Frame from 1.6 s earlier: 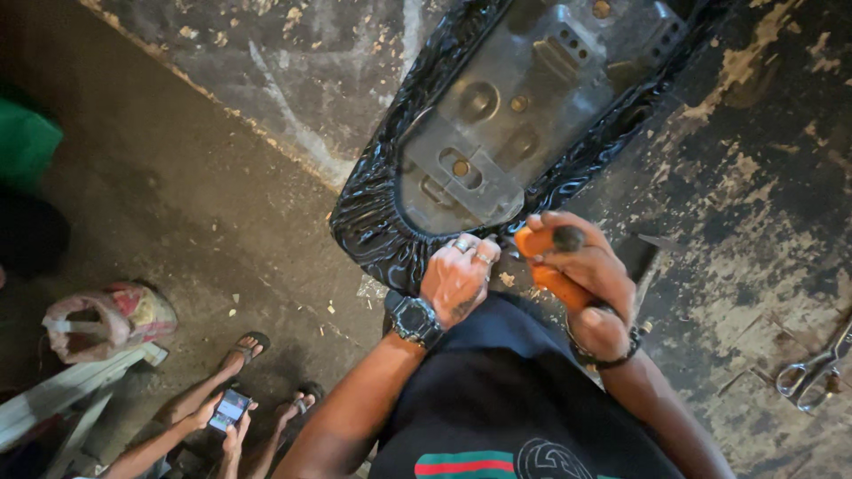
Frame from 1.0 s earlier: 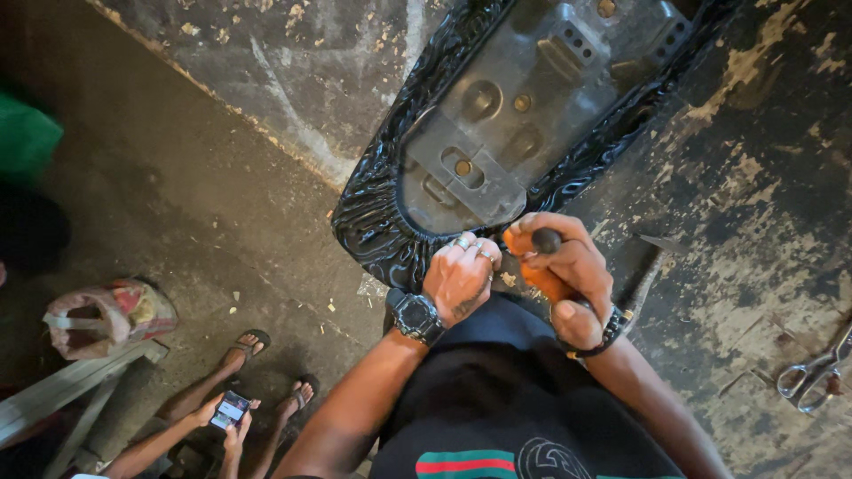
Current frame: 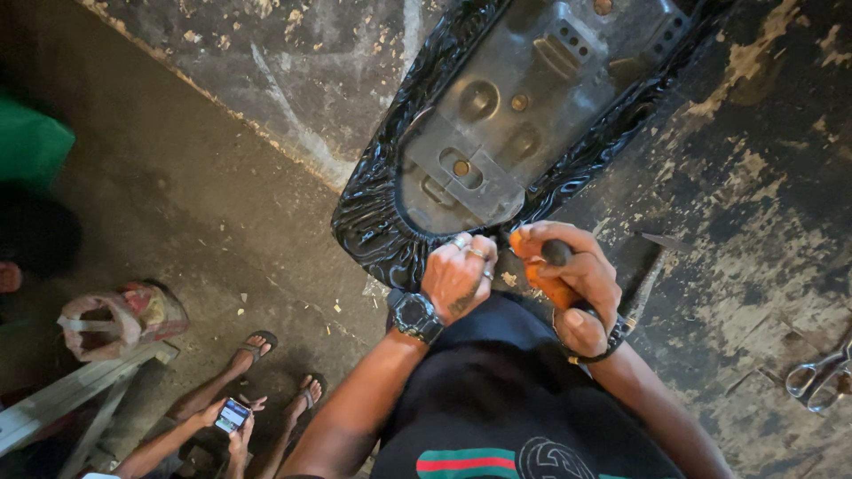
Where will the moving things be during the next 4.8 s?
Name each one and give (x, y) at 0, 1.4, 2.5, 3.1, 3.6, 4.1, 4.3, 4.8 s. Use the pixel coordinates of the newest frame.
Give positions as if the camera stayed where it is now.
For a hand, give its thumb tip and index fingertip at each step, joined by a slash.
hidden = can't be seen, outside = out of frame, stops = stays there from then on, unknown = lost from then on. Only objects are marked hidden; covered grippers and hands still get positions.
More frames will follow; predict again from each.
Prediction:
motorcycle seat with black cover: (513, 106) (518, 114) (513, 102) (447, 95) (446, 87) (522, 83) (523, 100) (522, 106)
orange-handled pliers: (543, 263) hidden (725, 264) stops
left hand: (488, 262)/(487, 253) (544, 220)/(544, 213) (532, 232)/(534, 209) (409, 113)/(416, 91) (408, 146)/(411, 108) (524, 220)/(533, 198) (528, 235)/(537, 216) (529, 234)/(526, 231)
right hand: (573, 309)/(542, 273) (667, 260)/(699, 253) (547, 222)/(547, 198) (429, 98)/(415, 53) (407, 82)/(424, 66) (529, 210)/(547, 179) (552, 237)/(553, 205) (553, 227)/(556, 211)

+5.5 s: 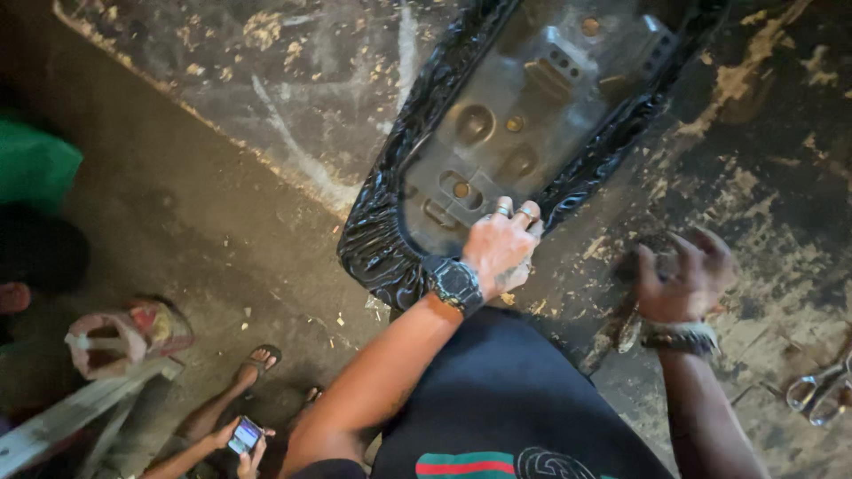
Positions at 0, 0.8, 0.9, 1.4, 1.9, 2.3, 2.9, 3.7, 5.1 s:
orange-handled pliers: (699, 279) (694, 281) (698, 276) (726, 295) (667, 265) (586, 247) (591, 256) (727, 304) (717, 312)
small hammer: (635, 313) (635, 313) (635, 313) (635, 313) (635, 313) (635, 313) (635, 313) (635, 313) (555, 258)
right hand: (642, 245)/(673, 237) (646, 294)/(692, 272) (638, 317)/(687, 273) (726, 282)/(694, 272) (837, 322)/(696, 272) (630, 294)/(576, 248) (630, 295)/(580, 255) (690, 298)/(738, 302) (588, 279)/(592, 258)

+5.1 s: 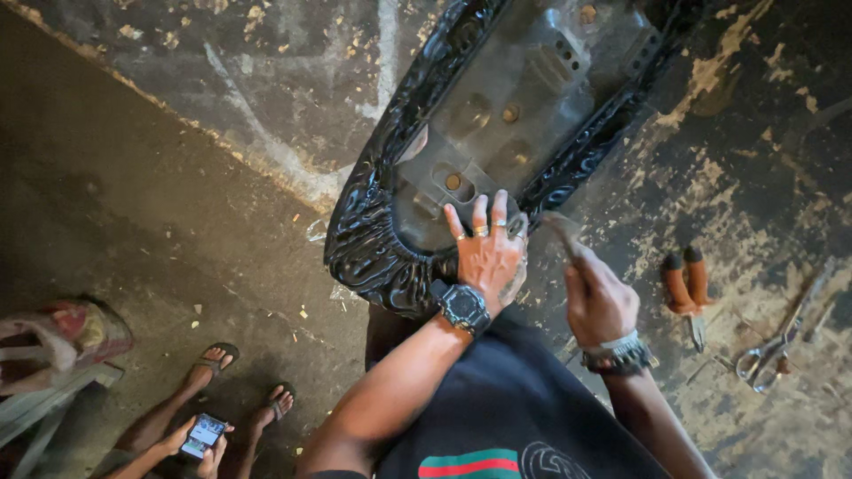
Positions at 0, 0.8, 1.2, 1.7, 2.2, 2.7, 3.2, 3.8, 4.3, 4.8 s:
small hammer: (570, 247) (576, 249) (599, 257) (563, 267) (586, 274) (564, 276) (545, 281) (527, 281) (622, 245) (564, 275)
left hand: (515, 237)/(522, 218) (525, 246)/(524, 222) (487, 278)/(491, 247) (489, 274)/(481, 255) (488, 275)/(484, 261) (482, 280)/(477, 269) stops
right hand: (575, 266)/(579, 246) (574, 265)/(578, 246) (585, 289)/(607, 253) (569, 293)/(576, 268) (576, 289)/(583, 266) (569, 304)/(578, 277) (548, 304)/(554, 276) (536, 303)/(535, 272) (625, 280)/(630, 253) (571, 295)/(575, 273)

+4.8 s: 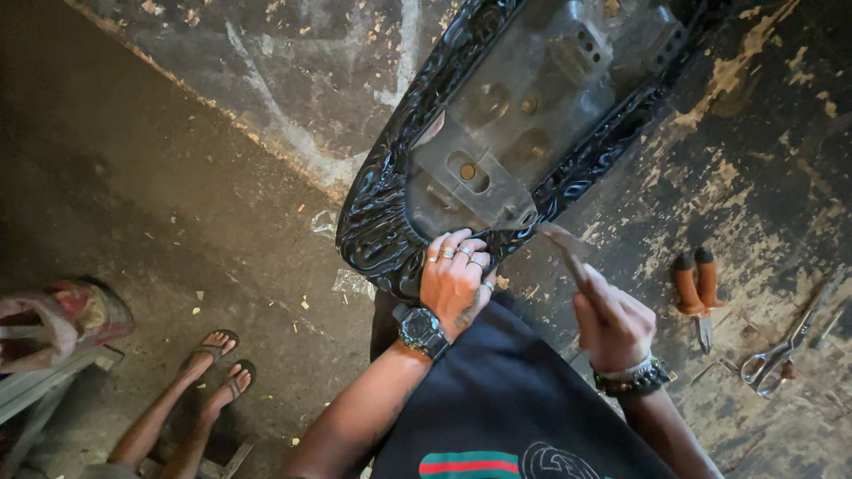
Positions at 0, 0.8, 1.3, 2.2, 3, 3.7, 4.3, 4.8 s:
motorcycle seat with black cover: (522, 110) (525, 112) (527, 109) (523, 109) (540, 108) (521, 88) (732, 48) hidden
small hammer: (578, 270) (571, 265) (552, 280) (655, 256) (674, 260) stops
left hand: (491, 273)/(489, 259) (494, 270)/(491, 257) (492, 270)/(489, 258) (497, 260)/(479, 227) (434, 127)/(422, 112) (419, 163)/(412, 156) (578, 310)/(417, 120) unknown
right hand: (582, 291)/(588, 269) (571, 286)/(577, 260) (552, 297)/(558, 271) (646, 276)/(657, 259) (577, 192)/(576, 175) (604, 184)/(581, 177) (765, 277)/outside unknown

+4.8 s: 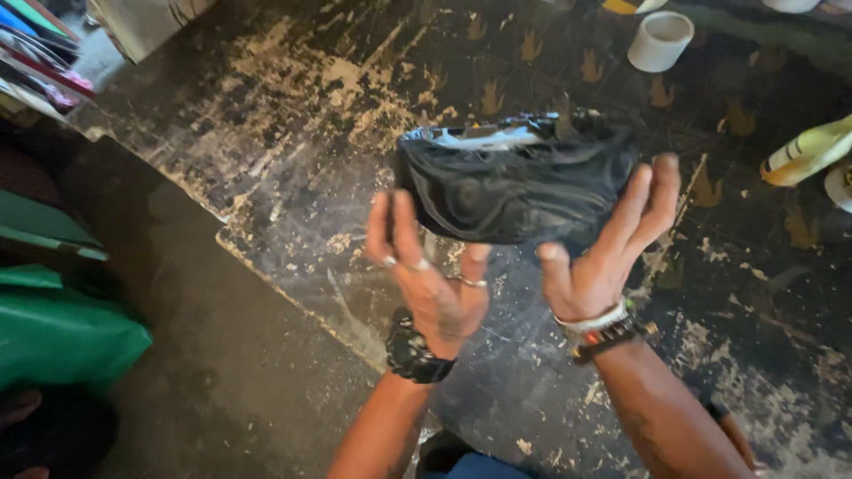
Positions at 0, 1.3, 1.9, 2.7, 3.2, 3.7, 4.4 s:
motorcycle seat with black cover: (516, 180) (525, 120) (531, 108) (552, 249) (532, 264) (525, 279) (517, 290)
left hand: (484, 242)/(395, 196) (470, 110)/(469, 73) (496, 80)/(467, 63) (533, 405)/(549, 363) (527, 415)/(534, 403) (549, 423)/(555, 400) (547, 431)/(549, 419)
right hand: (543, 243)/(645, 164) (551, 101)/(572, 53) (519, 101)/(584, 69) (572, 396)/(610, 364) (571, 428)/(568, 408) (567, 428)/(567, 409) (561, 437)/(563, 413)

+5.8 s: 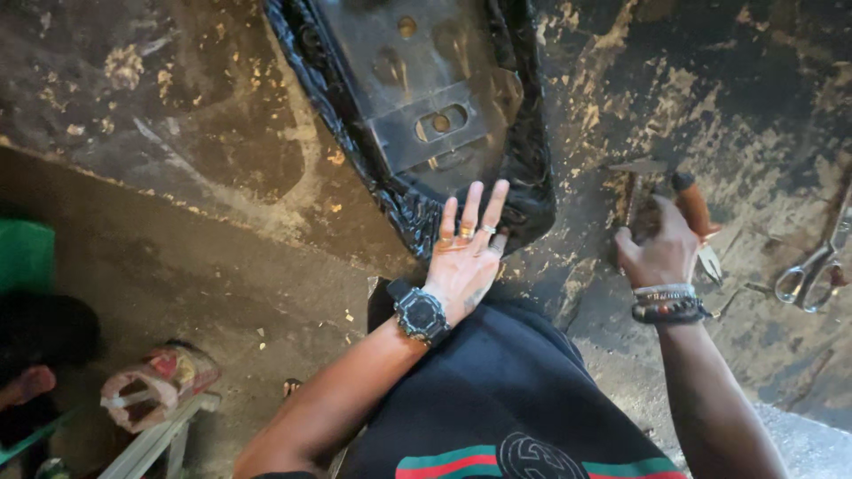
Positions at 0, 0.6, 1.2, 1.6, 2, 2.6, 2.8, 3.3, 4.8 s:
small hammer: (631, 204) (575, 259) (545, 269) (579, 268) (556, 262) (550, 257) (555, 261) (580, 255) (631, 224)
left hand: (501, 242)/(496, 227) (498, 254)/(505, 239) (501, 253)/(503, 240) (501, 250)/(505, 241) (499, 254)/(500, 246) (498, 253)/(498, 242) (500, 252)/(500, 242) (484, 278)/(496, 232) (457, 277)/(472, 248)
right hand: (624, 230)/(652, 205) (584, 290)/(580, 278) (556, 295)/(560, 282) (565, 300)/(581, 269) (566, 297)/(576, 260) (566, 295)/(572, 260) (569, 291)/(579, 261) (581, 292)/(593, 259) (483, 268)/(485, 242)

